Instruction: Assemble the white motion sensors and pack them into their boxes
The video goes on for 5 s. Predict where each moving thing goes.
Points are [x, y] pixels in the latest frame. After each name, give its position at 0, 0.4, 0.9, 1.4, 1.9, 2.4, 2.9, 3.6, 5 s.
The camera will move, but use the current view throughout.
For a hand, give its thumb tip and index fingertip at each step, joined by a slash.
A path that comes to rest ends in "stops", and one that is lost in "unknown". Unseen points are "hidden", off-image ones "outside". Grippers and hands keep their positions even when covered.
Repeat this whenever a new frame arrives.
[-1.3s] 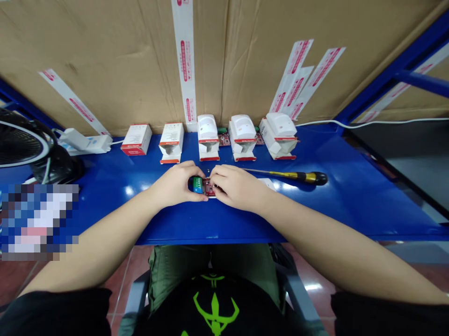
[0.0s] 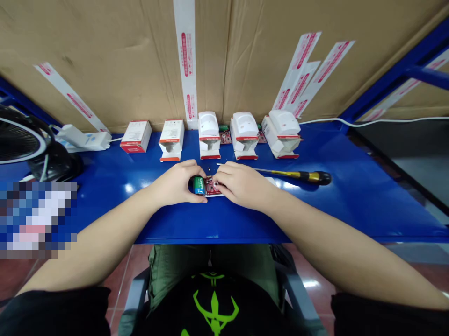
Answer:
red circuit board: [212, 186] [212, 185] [213, 185] [214, 186] [217, 180] [218, 176] [215, 176] [216, 177] [218, 182]
white sensor base tray: [212, 194] [213, 193] [213, 193] [213, 194] [213, 189] [214, 184] [213, 185] [213, 185] [214, 189]
left hand: [206, 201]/[205, 181] [206, 200]/[204, 181] [207, 199]/[202, 180] [207, 199]/[203, 181] [204, 194]/[203, 179] [207, 188]/[204, 176] [207, 189]/[202, 174] [207, 191]/[202, 175] [207, 194]/[201, 177]
right hand: [214, 184]/[214, 187] [216, 182]/[215, 185] [216, 182]/[214, 185] [217, 183]/[217, 186] [224, 181]/[219, 174] [226, 168]/[226, 170] [223, 175]/[220, 178] [223, 174]/[219, 179] [222, 180]/[221, 184]

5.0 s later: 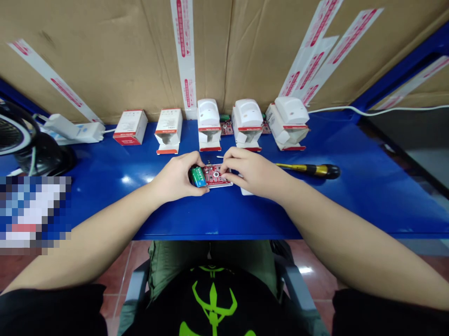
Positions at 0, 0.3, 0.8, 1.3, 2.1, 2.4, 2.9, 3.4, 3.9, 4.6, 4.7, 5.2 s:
green and blue battery: [199, 176] [200, 177] [200, 177] [200, 176] [201, 177] [201, 178] [200, 178] [200, 171] [197, 159] [195, 167] stops
white sensor base tray: [213, 184] [213, 184] [214, 184] [214, 184] [214, 184] [214, 185] [214, 184] [217, 181] [216, 175] [214, 184] stops
left hand: [205, 188]/[199, 171] [206, 189]/[207, 168] [206, 189]/[210, 168] [208, 190]/[209, 168] [208, 191]/[204, 172] [207, 191]/[203, 172] [206, 190]/[203, 173] [208, 188]/[201, 165] [210, 161]/[204, 159] [213, 175]/[188, 157] [214, 177]/[187, 157] [214, 176]/[185, 160]

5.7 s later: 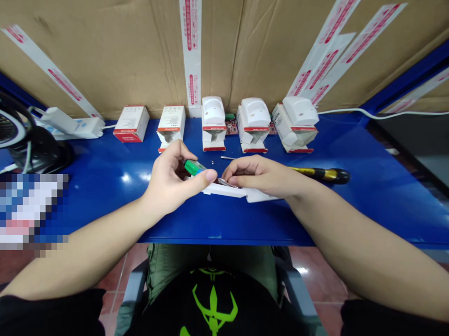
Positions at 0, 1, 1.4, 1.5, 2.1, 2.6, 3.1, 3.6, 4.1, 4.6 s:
red circuit board: [226, 182] [218, 166] [213, 167] [215, 167] [218, 158] [216, 170] stops
green and blue battery: [196, 169] [199, 164] [194, 168] [193, 166] [190, 161] [190, 184] stops
left hand: [221, 172]/[192, 163] [205, 179]/[198, 158] [205, 177]/[208, 157] [205, 176]/[205, 156] [208, 172]/[209, 152] [222, 162]/[212, 174] [214, 148]/[212, 181] [214, 152]/[213, 181] [215, 160]/[214, 181] [214, 162]/[213, 177]
right hand: [224, 187]/[226, 186] [226, 168]/[220, 171] [223, 171]/[217, 175] [220, 175]/[218, 169] [226, 163]/[234, 158] [225, 155]/[228, 154] [223, 166]/[229, 162] [228, 164]/[228, 164] [232, 160]/[228, 163] [233, 160]/[227, 164]

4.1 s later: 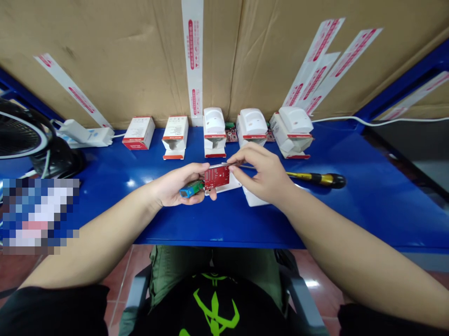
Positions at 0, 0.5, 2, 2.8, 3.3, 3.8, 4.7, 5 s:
red circuit board: [216, 176] [216, 177] [221, 180] [220, 175] [223, 172] [229, 166] stops
green and blue battery: [192, 189] [191, 188] [193, 183] [189, 170] [192, 169] [202, 165] stops
white sensor base tray: [227, 185] [227, 185] [216, 187] [213, 177] [216, 173] [223, 167] stops
left hand: [216, 166]/[216, 185] [215, 167]/[215, 181] [212, 193]/[219, 173] [207, 177]/[205, 170] [202, 179]/[200, 164] [204, 179]/[210, 155] [209, 171]/[211, 156] [208, 169]/[209, 155]
right hand: [232, 166]/[228, 168] [233, 166]/[228, 170] [224, 189]/[219, 173] [220, 184]/[216, 167] [226, 180]/[222, 163] [231, 175]/[229, 157] [227, 177]/[228, 158] [227, 181]/[226, 157]

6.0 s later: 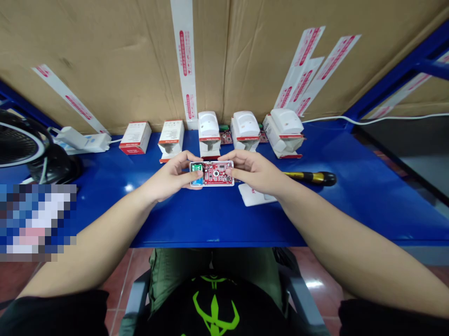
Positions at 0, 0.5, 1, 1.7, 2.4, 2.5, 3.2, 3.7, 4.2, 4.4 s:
red circuit board: [217, 173] [217, 171] [217, 171] [216, 187] [211, 188] stops
green and blue battery: [197, 174] [196, 174] [196, 173] [198, 187] [193, 187] [192, 188] [195, 186] stops
white sensor base tray: [212, 174] [210, 172] [210, 172] [210, 188] stops
tiny screw: hidden hidden hidden [209, 173] [209, 173] [206, 171] [221, 174] [215, 183] stops
left hand: [207, 175]/[199, 166] [207, 177]/[194, 166] [206, 176]/[195, 165] [204, 199]/[199, 185] [197, 202]/[197, 186] [196, 202]/[196, 185] [198, 202]/[202, 183] [201, 201]/[205, 183] stops
right hand: [221, 175]/[217, 165] [223, 184]/[220, 173] [222, 183]/[220, 174] [220, 202]/[214, 184] [211, 170]/[206, 174] [210, 170]/[206, 175] [222, 176]/[225, 177] [218, 184]/[216, 187] stops

